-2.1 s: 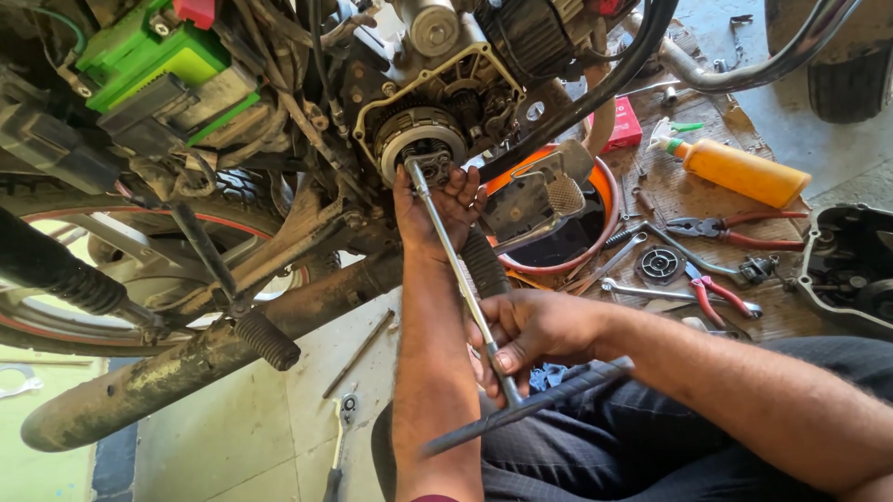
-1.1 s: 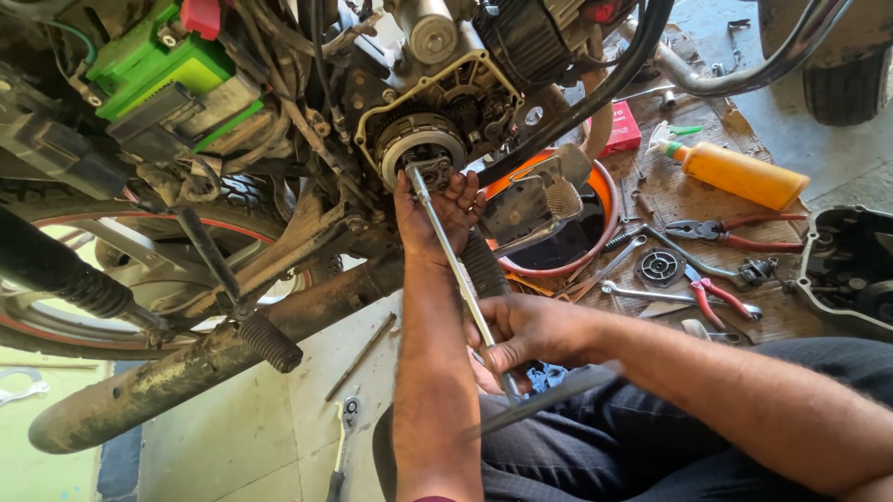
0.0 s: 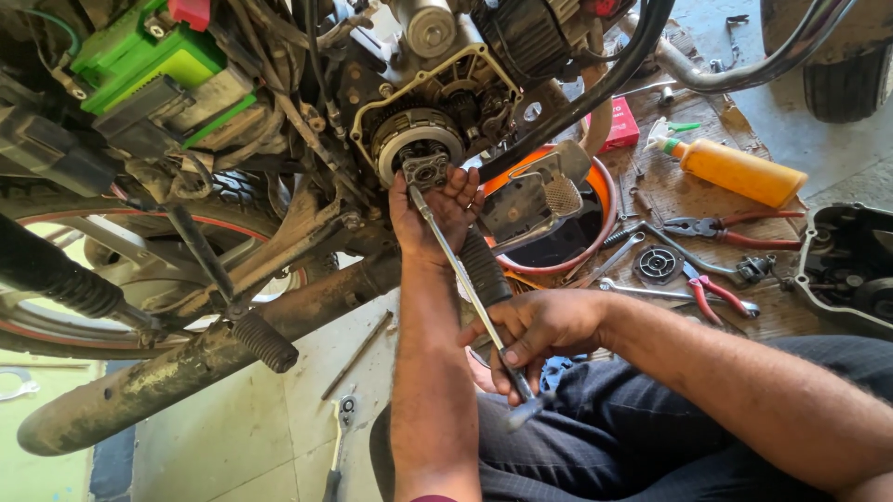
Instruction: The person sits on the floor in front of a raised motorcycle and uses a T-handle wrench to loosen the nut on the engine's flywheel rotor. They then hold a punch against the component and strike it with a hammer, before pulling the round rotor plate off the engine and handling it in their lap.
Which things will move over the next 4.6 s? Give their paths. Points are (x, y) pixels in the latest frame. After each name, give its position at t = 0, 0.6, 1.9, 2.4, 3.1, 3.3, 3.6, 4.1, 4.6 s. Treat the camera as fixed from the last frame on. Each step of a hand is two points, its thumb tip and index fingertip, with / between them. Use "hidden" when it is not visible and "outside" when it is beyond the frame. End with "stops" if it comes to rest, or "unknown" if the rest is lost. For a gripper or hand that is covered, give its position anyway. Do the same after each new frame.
T-handle socket wrench: (477, 307) (470, 306) (504, 296) stops
right hand: (507, 361)/(463, 343) (498, 365)/(475, 355) (531, 343)/(482, 331) (510, 342)/(485, 333) (511, 344)/(506, 333) (515, 347)/(483, 330) (507, 345)/(499, 326) (516, 353)/(496, 332) (518, 350)/(481, 334)

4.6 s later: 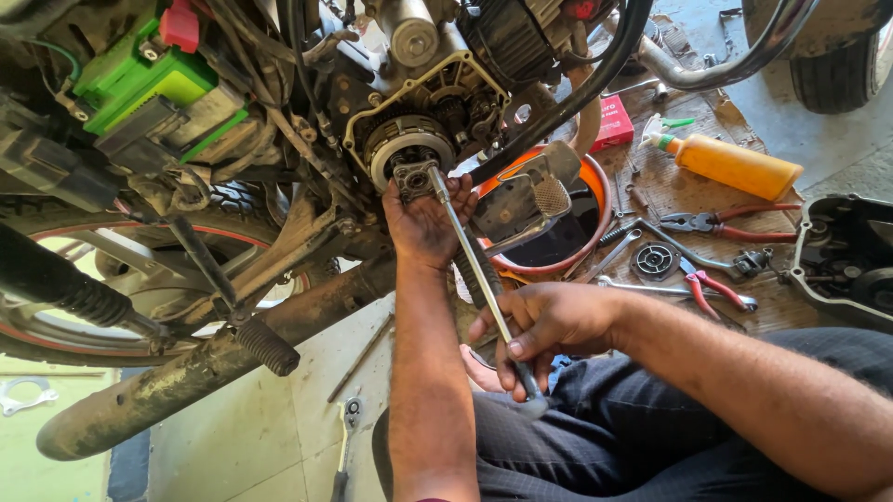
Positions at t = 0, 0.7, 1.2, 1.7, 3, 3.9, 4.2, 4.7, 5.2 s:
T-handle socket wrench: (491, 300) (489, 297) (467, 319) (451, 304) (470, 375) (552, 398) (537, 407) stops
small metal clutch lifter plate with bolts: (414, 179) (413, 179) (418, 178) (418, 177) (417, 189) (477, 341) (555, 323) (680, 252) hidden
left hand: (387, 181)/(445, 183) (387, 181)/(443, 180) (389, 180)/(442, 180) (389, 180)/(443, 181) (379, 183)/(443, 188) (466, 316)/(473, 350) (543, 299)/(537, 337) (558, 291)/(574, 314) (511, 343)/(513, 356)
right hand: (510, 352)/(475, 337) (504, 332)/(483, 323) (495, 380)/(471, 362) (483, 359)/(451, 343) (491, 438)/(454, 402) (575, 428)/(589, 435) (556, 359)/(578, 336) (689, 274)/(683, 243) outside

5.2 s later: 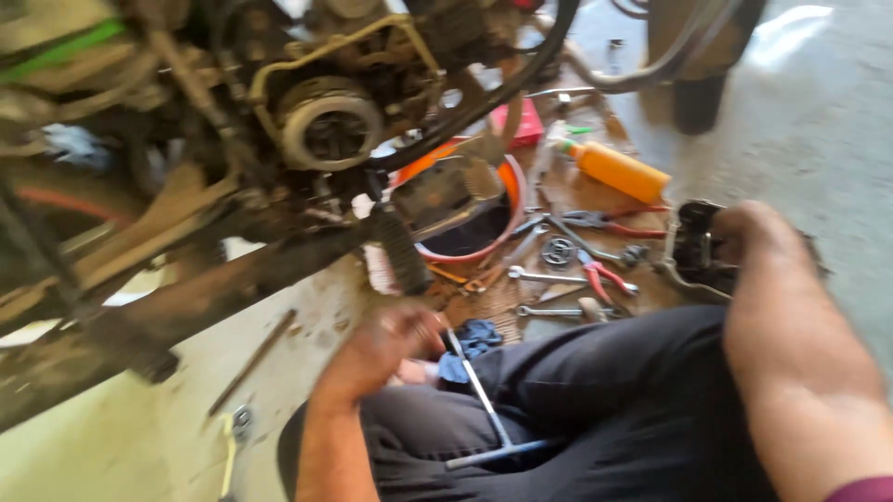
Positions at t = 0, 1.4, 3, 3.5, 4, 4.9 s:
small dark coil spring: hidden (362, 195) (433, 198) hidden hidden hidden
left hand: (442, 332)/(441, 347) (347, 178)/(347, 170) (445, 180)/(445, 169) (344, 115)/(330, 136) (355, 148)/(333, 144) (534, 224)/(514, 206)
right hand: (740, 176)/(737, 171) (636, 181)/(637, 173) (756, 188)/(749, 175) (710, 186)/(707, 179) (666, 176)/(662, 170) (593, 163)/(566, 188)

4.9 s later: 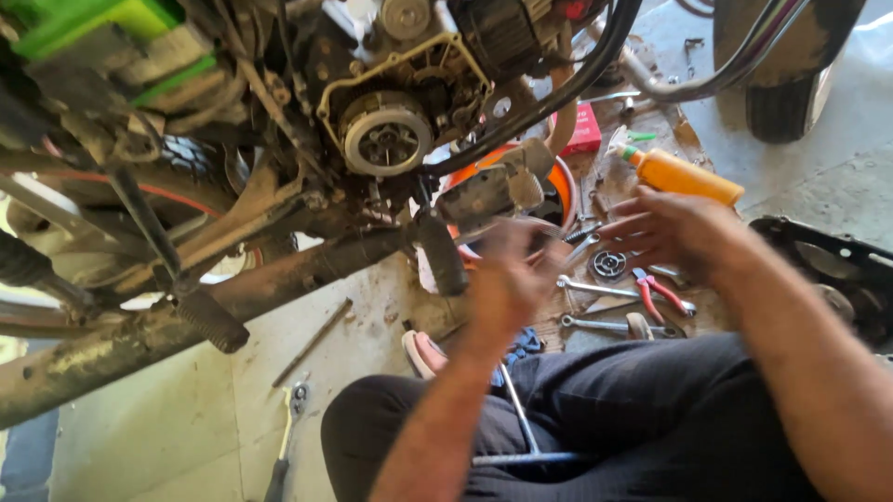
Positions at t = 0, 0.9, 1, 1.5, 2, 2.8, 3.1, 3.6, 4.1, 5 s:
blue rag: (519, 350) (519, 350) (519, 350) (519, 350) (519, 350) (478, 318) (568, 328) stops
steel punch: (461, 326) (461, 326) (461, 326) (461, 326) (461, 326) (461, 326) (461, 326) hidden hidden (440, 188)
left hand: (561, 245)/(543, 225) (512, 343)/(511, 328) (507, 345)/(502, 335) (475, 313)/(471, 307) (482, 326)/(481, 314) (459, 296)/(457, 277) (530, 329)/(530, 292) (475, 312)/(476, 315) (504, 294)/(506, 298) (485, 209)/(479, 198)
right hand: (639, 190)/(610, 213) (814, 274)/(828, 282) (818, 290)/(830, 294) (684, 256)/(694, 248) (509, 352)/(510, 340) (576, 280)/(576, 284) (595, 257)/(606, 254) (587, 277)/(594, 266) outside outside

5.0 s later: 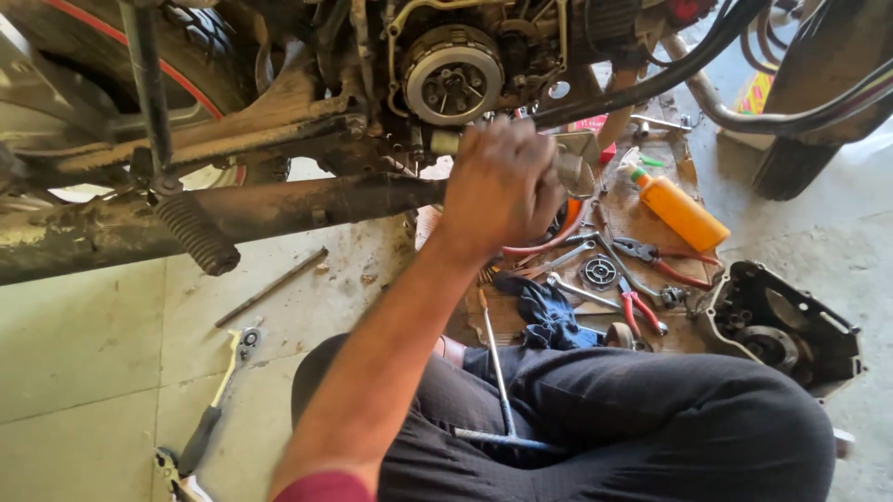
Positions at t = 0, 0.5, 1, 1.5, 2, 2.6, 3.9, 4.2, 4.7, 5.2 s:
steel punch: (513, 134) (514, 97) (510, 89) (495, 85) (487, 83) (487, 89) (513, 114) (499, 103) stops
heavy steel hammer: hidden hidden (804, 353) (734, 186) (707, 165) (749, 225) (678, 168) (679, 169) (715, 221) (758, 223)
left hand: (553, 172)/(549, 158) (568, 91)/(548, 86) (562, 67)/(546, 67) (540, 53)/(523, 62) (533, 53)/(517, 65) (526, 58)/(512, 79) (553, 100)/(539, 102) (542, 100)/(538, 103) (536, 101)/(535, 108) (538, 101)/(533, 100)

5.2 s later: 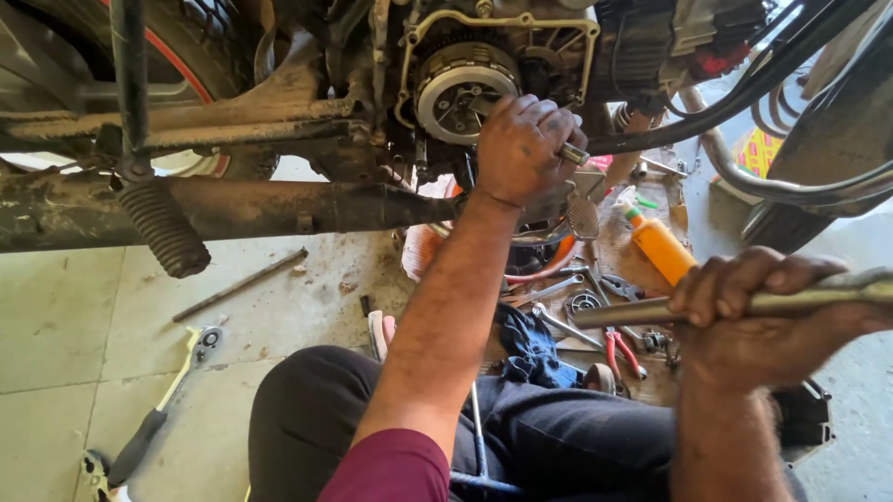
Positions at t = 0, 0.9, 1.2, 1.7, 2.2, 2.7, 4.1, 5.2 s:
heavy steel hammer: (788, 301) (603, 248) (783, 321) (776, 307) (660, 248) (585, 262) (670, 252) (602, 255)
left hand: (574, 137)/(571, 136) (573, 126)/(561, 122) (570, 123)/(557, 117) (558, 113)/(540, 131) (555, 109)/(533, 132) (568, 120)/(552, 134) (563, 123)/(550, 128) (566, 122)/(551, 121)
right hand: (867, 314)/(749, 297) (609, 256)/(582, 275) (892, 341)/(781, 311) (830, 303)/(755, 298) (654, 236)/(627, 259) (573, 249)/(570, 268) (667, 240)/(631, 258) (605, 244)/(581, 273)

